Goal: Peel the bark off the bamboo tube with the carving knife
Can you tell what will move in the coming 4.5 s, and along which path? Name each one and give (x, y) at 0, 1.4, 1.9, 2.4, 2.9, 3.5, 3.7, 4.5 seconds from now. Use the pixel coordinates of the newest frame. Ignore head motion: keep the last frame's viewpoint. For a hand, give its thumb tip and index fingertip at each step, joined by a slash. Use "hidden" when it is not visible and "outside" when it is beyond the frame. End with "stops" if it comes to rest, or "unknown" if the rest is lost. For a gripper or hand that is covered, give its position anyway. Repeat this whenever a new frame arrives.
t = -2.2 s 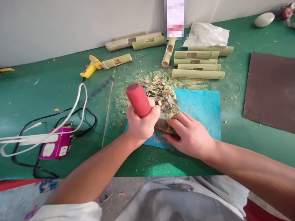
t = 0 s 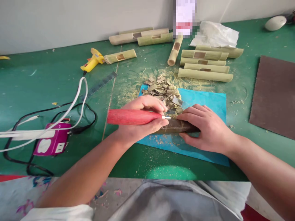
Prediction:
red-handled carving knife: (138, 117) (154, 130) (155, 137) (155, 137) (149, 135) (138, 144) (136, 142) (150, 130)
dark bamboo tube with bark: (172, 126) (177, 126) (179, 126) (181, 127) (177, 127) (172, 128) (172, 128) (175, 128)
left hand: (169, 121)/(162, 114) (171, 138)/(173, 127) (180, 144)/(178, 133) (181, 143)/(180, 133) (176, 133)/(178, 133) (165, 134)/(168, 136) (165, 132)/(167, 135) (178, 139)/(178, 129)
right hand: (183, 131)/(177, 122) (184, 133)/(177, 124) (180, 133)/(178, 125) (176, 135)/(178, 126) stops

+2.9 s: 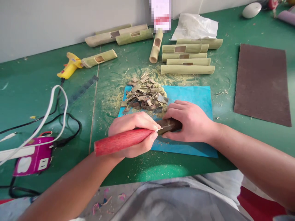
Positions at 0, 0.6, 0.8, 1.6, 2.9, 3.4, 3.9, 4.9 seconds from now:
red-handled carving knife: (129, 139) (116, 151) (113, 149) (127, 134) (134, 139) (135, 140) (114, 150) (109, 146)
dark bamboo tube with bark: (165, 126) (160, 127) (159, 127) (162, 127) (167, 126) (168, 126) (159, 127) (158, 127)
left hand: (159, 133)/(160, 133) (148, 135)/(149, 138) (147, 134)/(148, 137) (156, 140)/(159, 129) (163, 143)/(164, 133) (162, 136)/(164, 134) (147, 135)/(148, 138) (139, 132)/(142, 135)

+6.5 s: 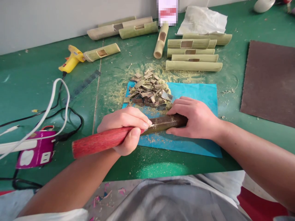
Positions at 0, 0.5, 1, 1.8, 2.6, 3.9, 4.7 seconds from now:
red-handled carving knife: (111, 139) (112, 142) (112, 134) (113, 135) (115, 140) (124, 140) (120, 140)
left hand: (141, 129)/(147, 129) (144, 132)/(150, 131) (141, 127)/(149, 126) (143, 128)/(149, 129) (147, 130)/(152, 132) (154, 132)/(160, 132) (153, 129)/(157, 132)

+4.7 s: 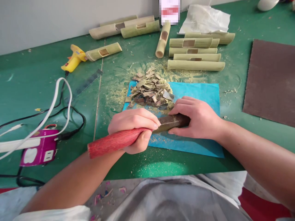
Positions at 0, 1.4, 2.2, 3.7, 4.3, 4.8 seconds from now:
red-handled carving knife: (123, 139) (133, 136) (140, 135) (140, 135) (121, 139) (120, 136)
dark bamboo tube with bark: (165, 123) (170, 123) (174, 122) (172, 122) (164, 124) (164, 124)
left hand: (155, 128)/(159, 132) (165, 135)/(166, 131) (169, 139)/(170, 130) (170, 138)/(167, 128) (156, 130)/(155, 134) (157, 129)/(156, 132)

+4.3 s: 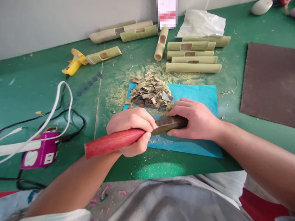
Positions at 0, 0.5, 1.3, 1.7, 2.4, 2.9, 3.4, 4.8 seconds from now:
red-handled carving knife: (120, 140) (119, 138) (119, 137) (114, 138) (112, 135) (114, 134) (115, 136) (123, 143)
left hand: (154, 131)/(154, 135) (155, 131)/(155, 133) (150, 127)/(152, 131) (149, 128)/(149, 130) (144, 127)/(147, 128) (149, 125)/(150, 129) (148, 126)/(150, 130) (153, 128)/(155, 131)

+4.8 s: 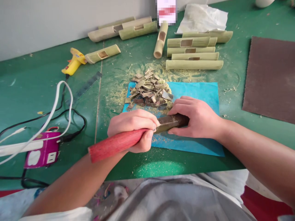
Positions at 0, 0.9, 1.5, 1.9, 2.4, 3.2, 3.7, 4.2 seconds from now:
red-handled carving knife: (123, 142) (115, 141) (117, 133) (119, 125) (126, 140) (121, 138) (109, 141) (131, 135)
left hand: (153, 127)/(156, 130) (150, 128)/(152, 133) (150, 123)/(150, 128) (152, 124)/(152, 124) (156, 130)/(159, 130) (160, 131)/(157, 130) (150, 127)/(150, 132) (168, 135)/(164, 128)

